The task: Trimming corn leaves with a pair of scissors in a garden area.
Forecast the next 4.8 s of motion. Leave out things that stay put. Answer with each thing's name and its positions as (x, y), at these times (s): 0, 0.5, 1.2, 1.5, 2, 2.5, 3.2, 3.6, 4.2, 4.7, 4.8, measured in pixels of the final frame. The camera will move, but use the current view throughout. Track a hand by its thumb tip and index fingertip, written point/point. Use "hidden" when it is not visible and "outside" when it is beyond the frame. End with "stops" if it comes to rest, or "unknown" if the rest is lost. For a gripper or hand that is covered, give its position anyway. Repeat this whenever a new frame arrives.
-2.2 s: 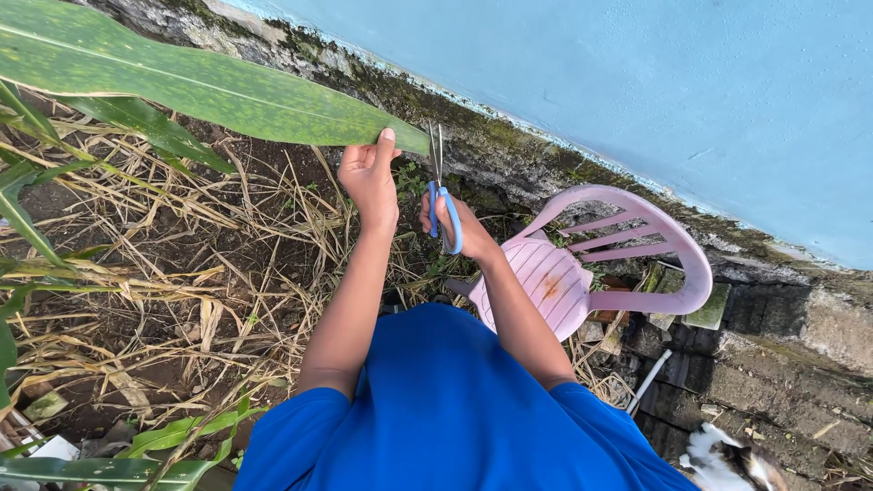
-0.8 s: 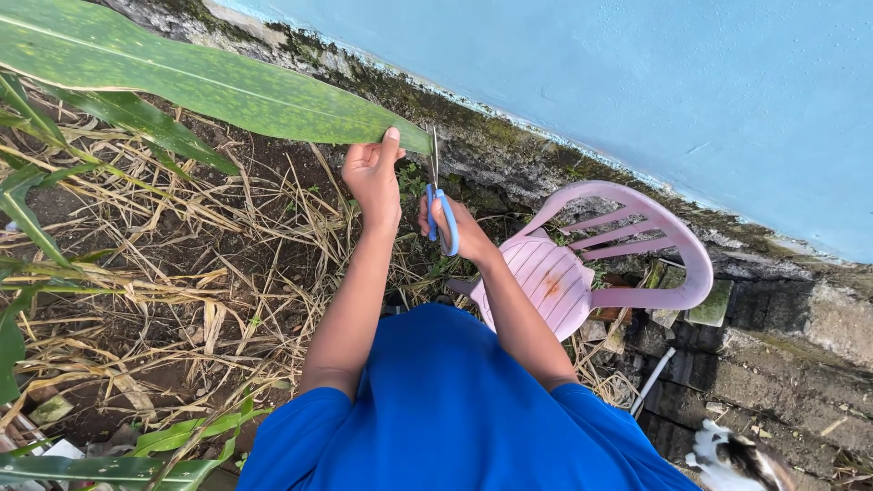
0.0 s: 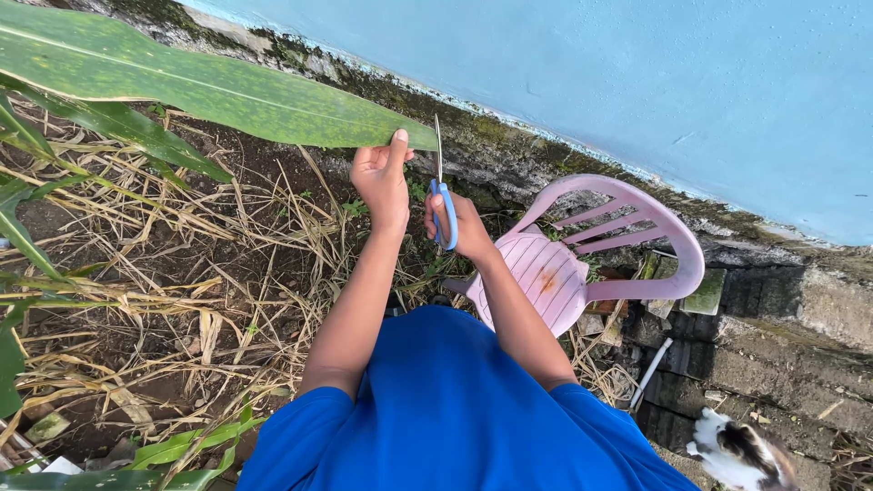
left hand: (398, 135)/(395, 140) (388, 134)/(385, 130) (380, 135)/(376, 130) (385, 135)/(382, 130) (403, 138)/(401, 137) (409, 142)/(407, 141) (398, 138)/(394, 134) (397, 137)/(393, 132) (403, 137)/(402, 146) (408, 141)/(405, 142) (405, 141)/(402, 152)

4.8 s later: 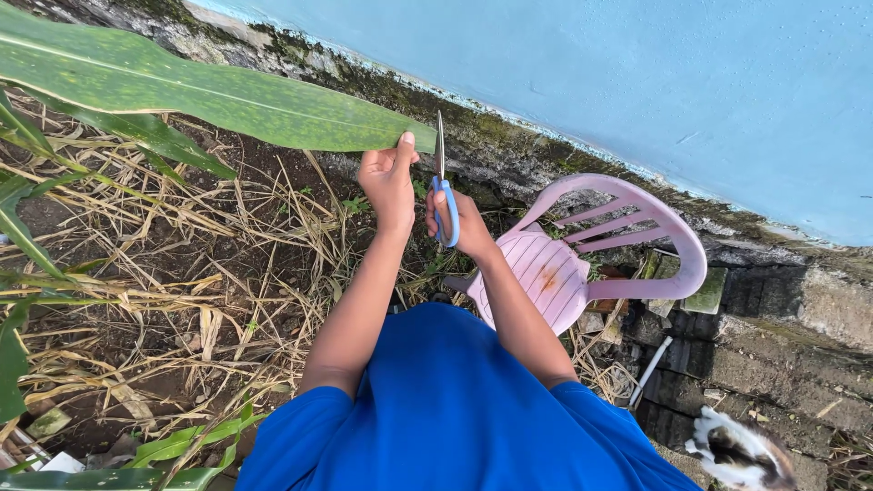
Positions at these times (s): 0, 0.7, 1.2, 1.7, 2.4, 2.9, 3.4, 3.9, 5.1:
left hand: (405, 139)/(402, 150) (400, 136)/(398, 140) (402, 133)/(398, 131) (405, 131)/(397, 156) (411, 135)/(402, 162) (398, 137)/(395, 138) (394, 139)/(388, 139) (397, 133)/(396, 140) (398, 138)/(392, 133)
right hand: (434, 192)/(430, 211) (429, 196)/(428, 215) (436, 197)/(426, 212) (441, 196)/(425, 215) (436, 190)/(431, 210) (434, 196)/(427, 213) (426, 196)/(426, 216) (429, 201)/(416, 213) (416, 197)/(426, 221)

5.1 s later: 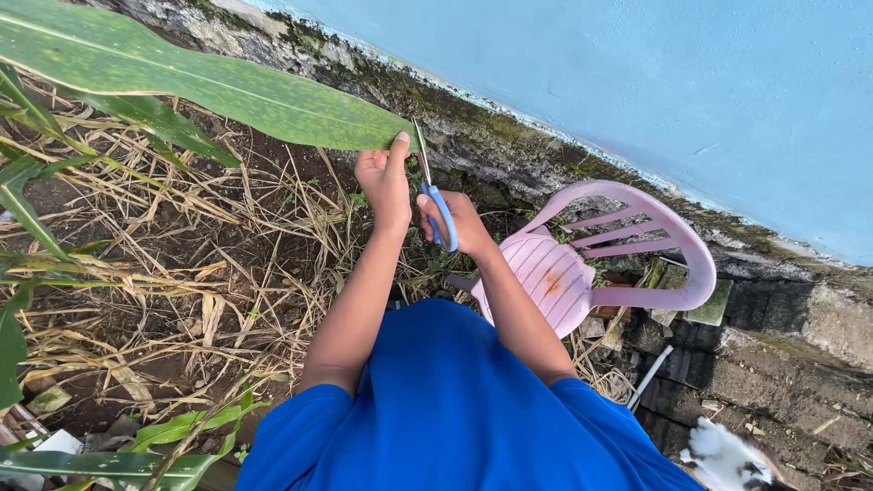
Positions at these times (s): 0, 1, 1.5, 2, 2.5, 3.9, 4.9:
blue-handled scissors: (428, 185) (437, 185) (421, 192) (365, 239) (342, 256) (365, 196) (358, 161)
broad speckled corn leaf: (205, 79) (158, 178) stops
left hand: (401, 137)/(395, 132) (399, 142)/(396, 144) (361, 161)/(366, 153) (292, 237)/(296, 225) (262, 267)/(267, 254) (261, 197)/(264, 185) (266, 196)/(219, 154)
right hand: (418, 196)/(427, 221) (427, 194)/(430, 219) (418, 200)/(407, 218) (362, 255)/(362, 268) (340, 273)/(343, 286) (360, 214)/(358, 225) (354, 179)/(352, 195)

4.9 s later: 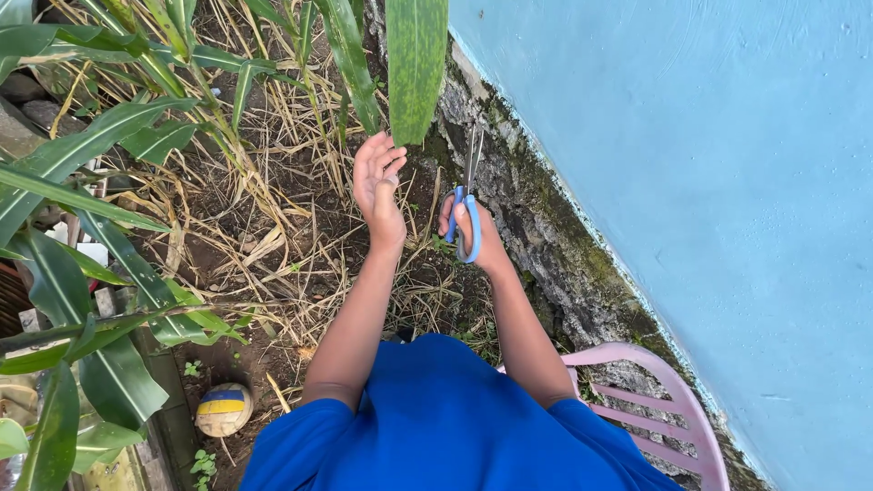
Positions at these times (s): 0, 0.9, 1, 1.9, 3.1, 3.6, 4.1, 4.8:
blue-handled scissors: (465, 192) (473, 188) (471, 186) (478, 198) (545, 242) (547, 237) (552, 238) (562, 234)
broad speckled corn leaf: (415, 65) (402, 75) (406, 72) (359, 81) (422, 95) (424, 92) (423, 94) (401, 100)
left hand: (390, 179)/(380, 135) (404, 159)/(401, 140) (401, 155)/(398, 139) (435, 156)/(431, 147) (530, 185)/(527, 178) (534, 189)/(530, 185) (536, 193)/(530, 185) (530, 216)/(527, 211)
right hand: (456, 201)/(444, 216) (461, 199)/(450, 211) (459, 198)/(449, 213) (463, 208)/(456, 219) (537, 249)/(523, 258) (539, 241)/(523, 256) (540, 240)/(527, 257) (537, 235)/(532, 248)

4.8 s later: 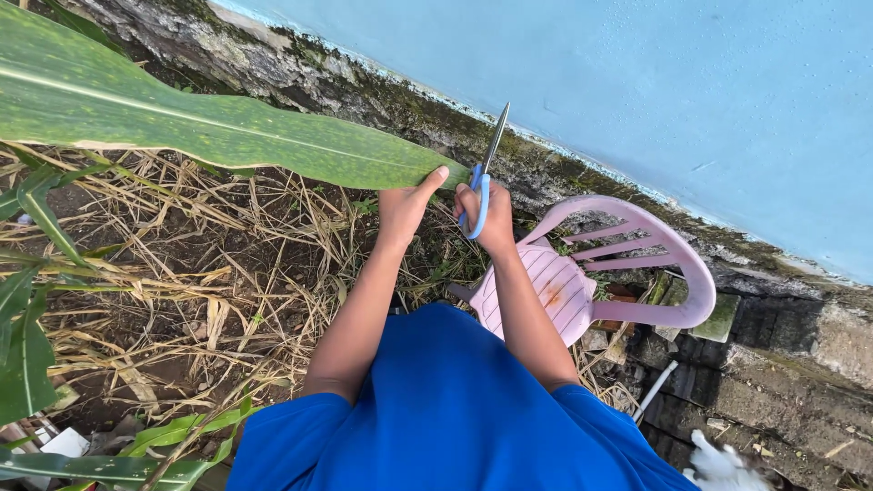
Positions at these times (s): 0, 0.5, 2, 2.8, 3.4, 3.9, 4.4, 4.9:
blue-handled scissors: (483, 172) (488, 172) (470, 192) (465, 186) (468, 184) (459, 190) stops
broad speckled corn leaf: (225, 127) (227, 127) (245, 90) (243, 88) (236, 87) stops
left hand: (442, 171)/(437, 166) (349, 155)/(345, 151) (327, 113)/(332, 109) (327, 108)/(331, 104) (322, 108)/(327, 106) (309, 111)/(314, 106) stops
right hand: (459, 185)/(461, 200) (466, 184)/(467, 198) (467, 200)/(450, 212) (463, 195)/(446, 213) (464, 194)/(452, 216) (457, 201)/(446, 216) (451, 205)/(447, 222) (453, 202)/(456, 225)

